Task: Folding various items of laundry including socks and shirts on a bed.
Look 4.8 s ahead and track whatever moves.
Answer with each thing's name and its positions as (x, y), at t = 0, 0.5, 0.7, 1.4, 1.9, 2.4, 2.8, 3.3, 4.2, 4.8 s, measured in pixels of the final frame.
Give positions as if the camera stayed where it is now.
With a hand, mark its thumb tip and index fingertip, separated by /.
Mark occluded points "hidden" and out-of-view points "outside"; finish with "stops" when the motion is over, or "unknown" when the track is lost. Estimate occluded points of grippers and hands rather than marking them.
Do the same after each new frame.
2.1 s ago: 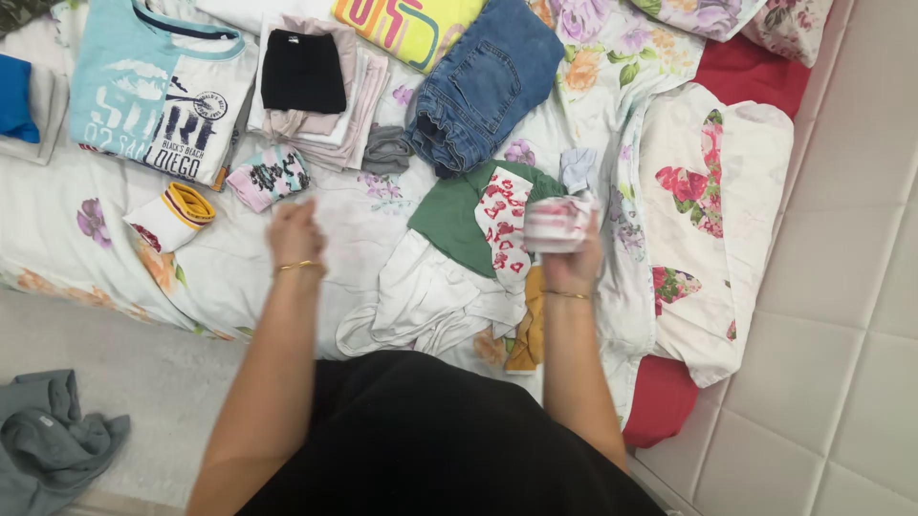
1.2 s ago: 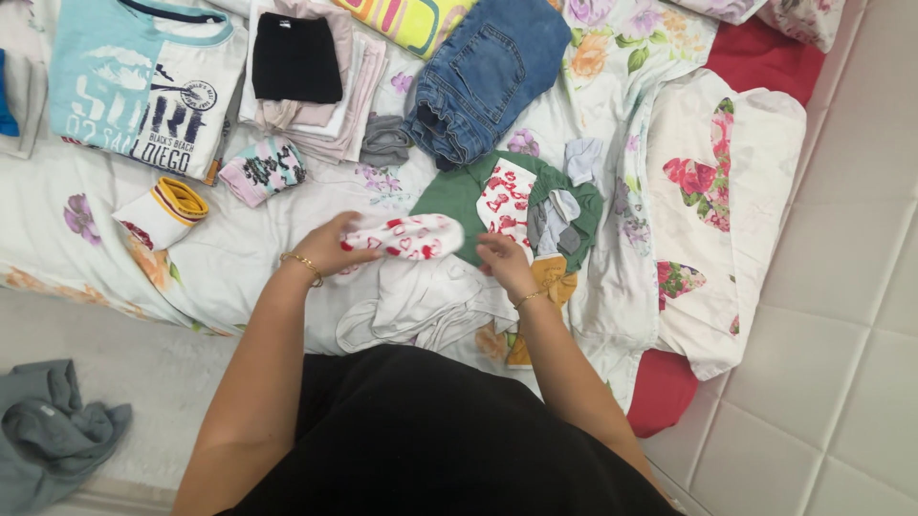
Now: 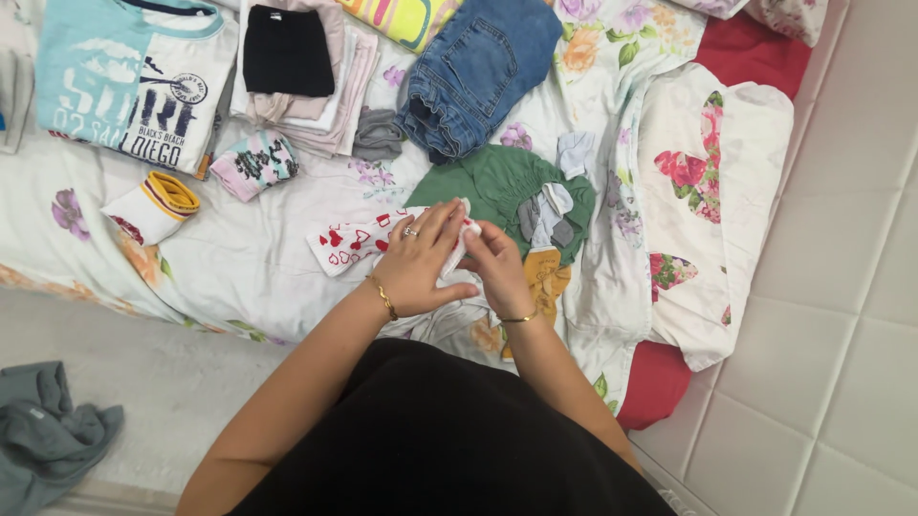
white sock with red hearts: (459, 247) (465, 221) (467, 223) (452, 233) (459, 239) (452, 250) (456, 266) (456, 281) (435, 238) (425, 236)
left hand: (474, 293)/(460, 209) (442, 236)/(438, 226) (447, 238)/(443, 234) (435, 249)/(423, 240) (451, 250)/(453, 223) (423, 244)/(429, 231) (448, 271)/(458, 271) (441, 317)/(457, 302) (455, 248)/(458, 229) (443, 233)/(447, 226)
right hand: (469, 232)/(459, 228) (448, 243)/(451, 226) (447, 247)/(451, 233) (465, 248)/(475, 227) (456, 227)/(472, 217) (476, 242)/(480, 228) (460, 212)/(460, 205) (445, 221)/(444, 214) (470, 228)/(482, 224) (459, 241)/(464, 228)

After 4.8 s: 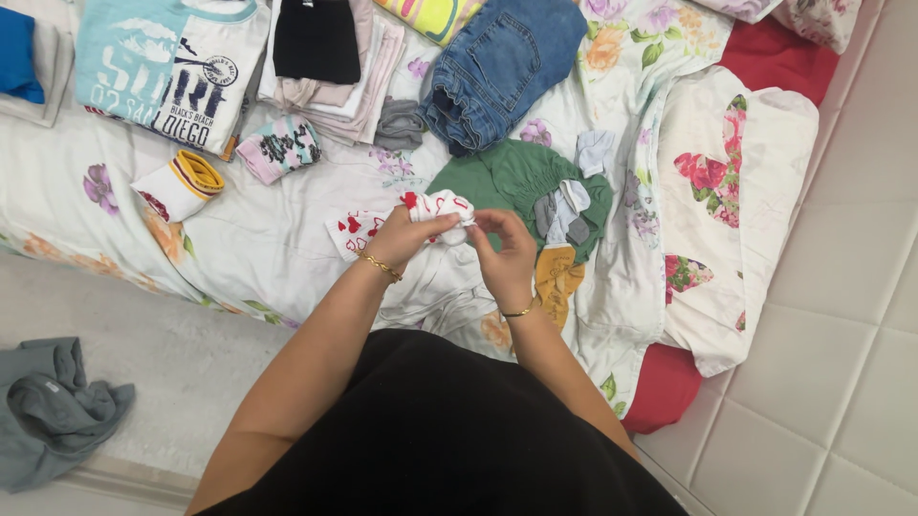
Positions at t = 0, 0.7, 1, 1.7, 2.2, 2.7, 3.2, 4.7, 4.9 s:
white sock with red hearts: (361, 231) (361, 231) (361, 231) (361, 231) (345, 230) (304, 215) (264, 193) (123, 172) (118, 191)
white sock with red hearts: (442, 212) (448, 201) (413, 205) (405, 230) (382, 227) (369, 233) (341, 223) (342, 202) (341, 207)
left hand: (454, 222)/(458, 216) (377, 177)/(383, 179) (316, 189)/(319, 199) (356, 243)/(325, 222) (324, 218)/(314, 222) (346, 253)/(351, 228) (376, 288)/(382, 244) (325, 211)/(332, 209) (324, 218)/(328, 207)
right hand: (470, 230)/(476, 217) (539, 185)/(533, 187) (524, 183)/(522, 183) (474, 217)/(480, 208) (446, 223)/(447, 212) (413, 237)/(420, 237) (362, 229)/(379, 229) (320, 225)/(342, 219) (323, 234)/(349, 234)

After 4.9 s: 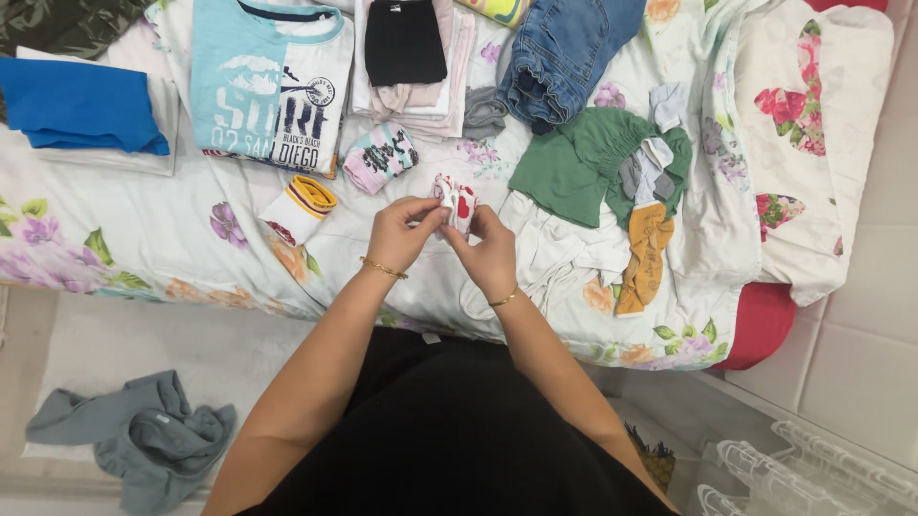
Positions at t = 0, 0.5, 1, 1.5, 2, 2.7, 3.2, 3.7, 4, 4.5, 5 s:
white sock with red hearts: (455, 204) (443, 205) (431, 225) (432, 244) (419, 195) (423, 217) (407, 230) (397, 214) (402, 221) (383, 220) (379, 177)
white sock with red hearts: (456, 201) (446, 198) (434, 216) (434, 235) (423, 185) (428, 210) (411, 224) (401, 210) (403, 217) (384, 218) (381, 176)
left hand: (443, 213)/(442, 202) (448, 229)/(439, 224) (407, 206)/(409, 212) (421, 187)/(419, 198) (430, 210)/(438, 220) (433, 251)/(409, 226) (409, 249)/(403, 212) (390, 214)/(368, 192) (415, 233)/(382, 192) (393, 221)/(374, 209) (382, 174)/(347, 180)
right hand: (444, 229)/(466, 225) (444, 225)/(463, 190) (454, 209)/(451, 194) (454, 224)/(428, 214) (484, 189)/(423, 167) (471, 193)/(440, 216) (425, 232)/(416, 229) (500, 180)/(506, 195) (416, 208)/(410, 206) (406, 224)/(404, 210) (395, 163)/(401, 154)

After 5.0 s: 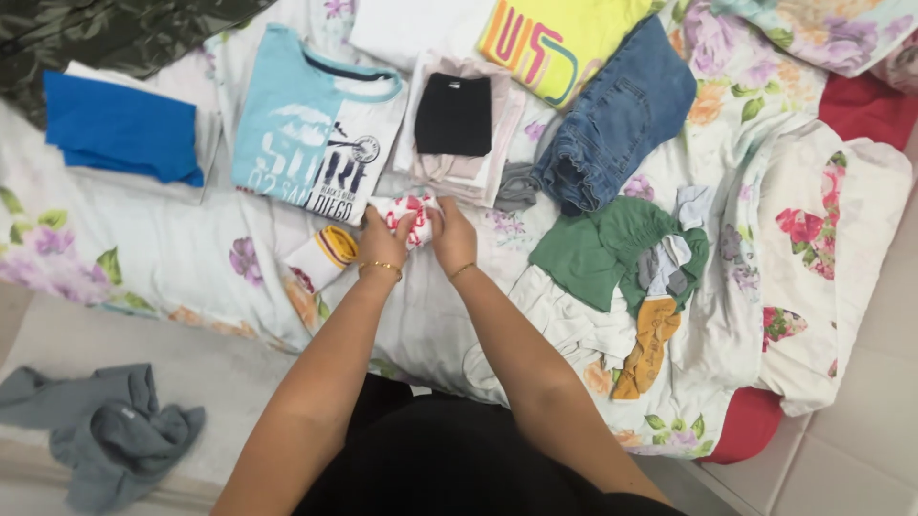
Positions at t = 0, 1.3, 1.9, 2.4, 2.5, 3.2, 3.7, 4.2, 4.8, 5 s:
mustard yellow sock: (647, 347) (708, 350) (781, 387) (676, 367) (675, 371) (687, 357) (703, 343) stops
mustard yellow sock: hidden (648, 320) (615, 334) (561, 339) (561, 339) (561, 339) (563, 339) (572, 323) (540, 293) (539, 294)
left hand: (414, 215)/(378, 213) (542, 341)/(520, 339) (650, 318)/(653, 314) (548, 317)/(534, 310) (556, 315)/(541, 309) (528, 302)/(516, 276) (537, 302)/(525, 298) (602, 313)/(609, 312) (520, 290)/(519, 282) (516, 286)/(509, 282)
right hand: (431, 209)/(438, 201) (641, 372)/(673, 359) (675, 405)/(672, 396) (635, 359)/(650, 339) (631, 345)/(638, 334) (631, 311)/(641, 307) (611, 361)/(624, 359) (637, 330)/(632, 321) (602, 305)/(600, 302) (601, 308)/(605, 306)

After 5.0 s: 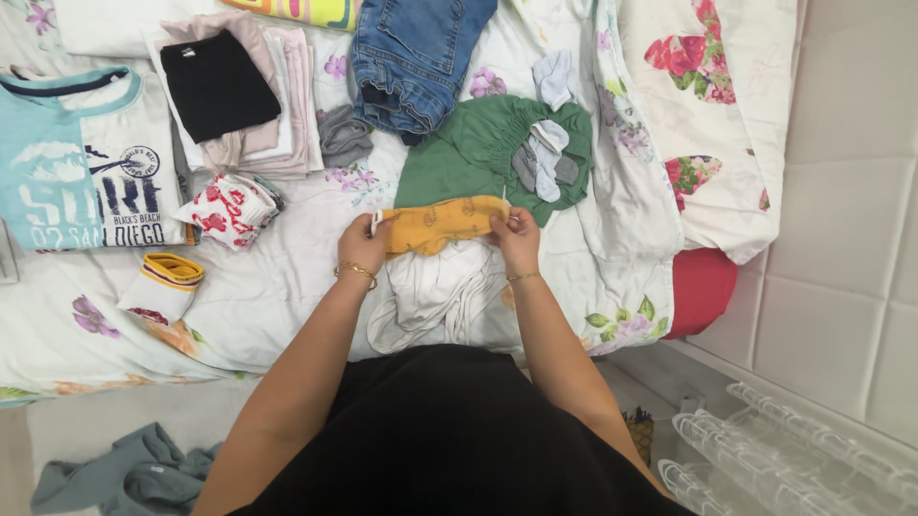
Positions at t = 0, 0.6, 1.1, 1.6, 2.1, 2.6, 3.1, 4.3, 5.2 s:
mustard yellow sock: (430, 248) (426, 220) (401, 196) (371, 200) (369, 218) (389, 243) (344, 308) outside hidden
mustard yellow sock: (440, 221) (432, 222) (428, 195) (426, 180) (423, 181) (418, 214) (420, 234) (391, 249) (354, 300)
left hand: (391, 225)/(386, 223) (403, 233)/(381, 240) (416, 205)/(404, 210) (413, 208)/(419, 194) (422, 212)/(422, 201) (388, 191)/(395, 189) (429, 200)/(440, 205) (342, 329)/(311, 318) (295, 419)/(254, 428)
right hand: (493, 215)/(498, 211) (459, 216)/(486, 209) (424, 215)/(439, 206) (421, 215)/(431, 193) (425, 213)/(444, 197) (448, 204)/(436, 193) (470, 236)/(415, 209) (392, 251)/(363, 239) (357, 329)/(328, 299)

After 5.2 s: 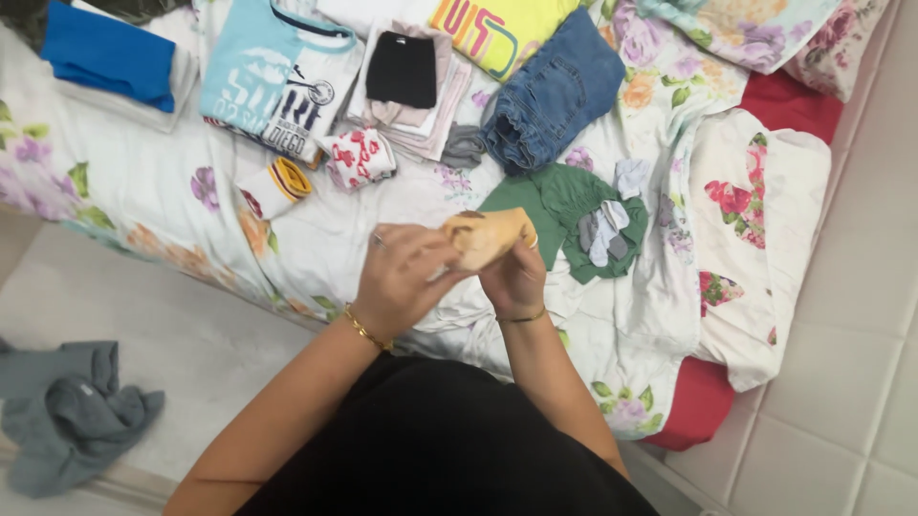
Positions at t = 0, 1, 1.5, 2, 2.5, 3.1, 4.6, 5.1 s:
mustard yellow sock: (486, 238) (338, 181) (324, 181) (288, 150) (289, 169) (286, 170) (309, 194) (309, 194)
mustard yellow sock: (488, 236) (340, 180) (326, 180) (290, 148) (290, 167) (289, 167) (310, 193) (310, 193)
green shorts: (554, 212) (554, 212) (554, 212) (554, 212) (554, 212) (554, 212) (527, 261) (495, 271)
bunch of gray and pale blue socks: (604, 232) (604, 232) (604, 232) (604, 232) (604, 232) (604, 232) (581, 237) (637, 202)
left hand: (461, 269)/(450, 250) (345, 212)/(327, 182) (339, 190)/(297, 188) (304, 173)/(294, 151) (291, 181)/(289, 178) (321, 221)/(312, 175) (512, 272)/(511, 265) (451, 293)/(439, 285)
right hand: (515, 234)/(495, 212) (360, 220)/(370, 178) (372, 196)/(374, 170) (331, 137)/(325, 140) (320, 172)/(321, 165) (364, 229)/(369, 220) (589, 255)/(616, 227) (632, 223)/(669, 204)

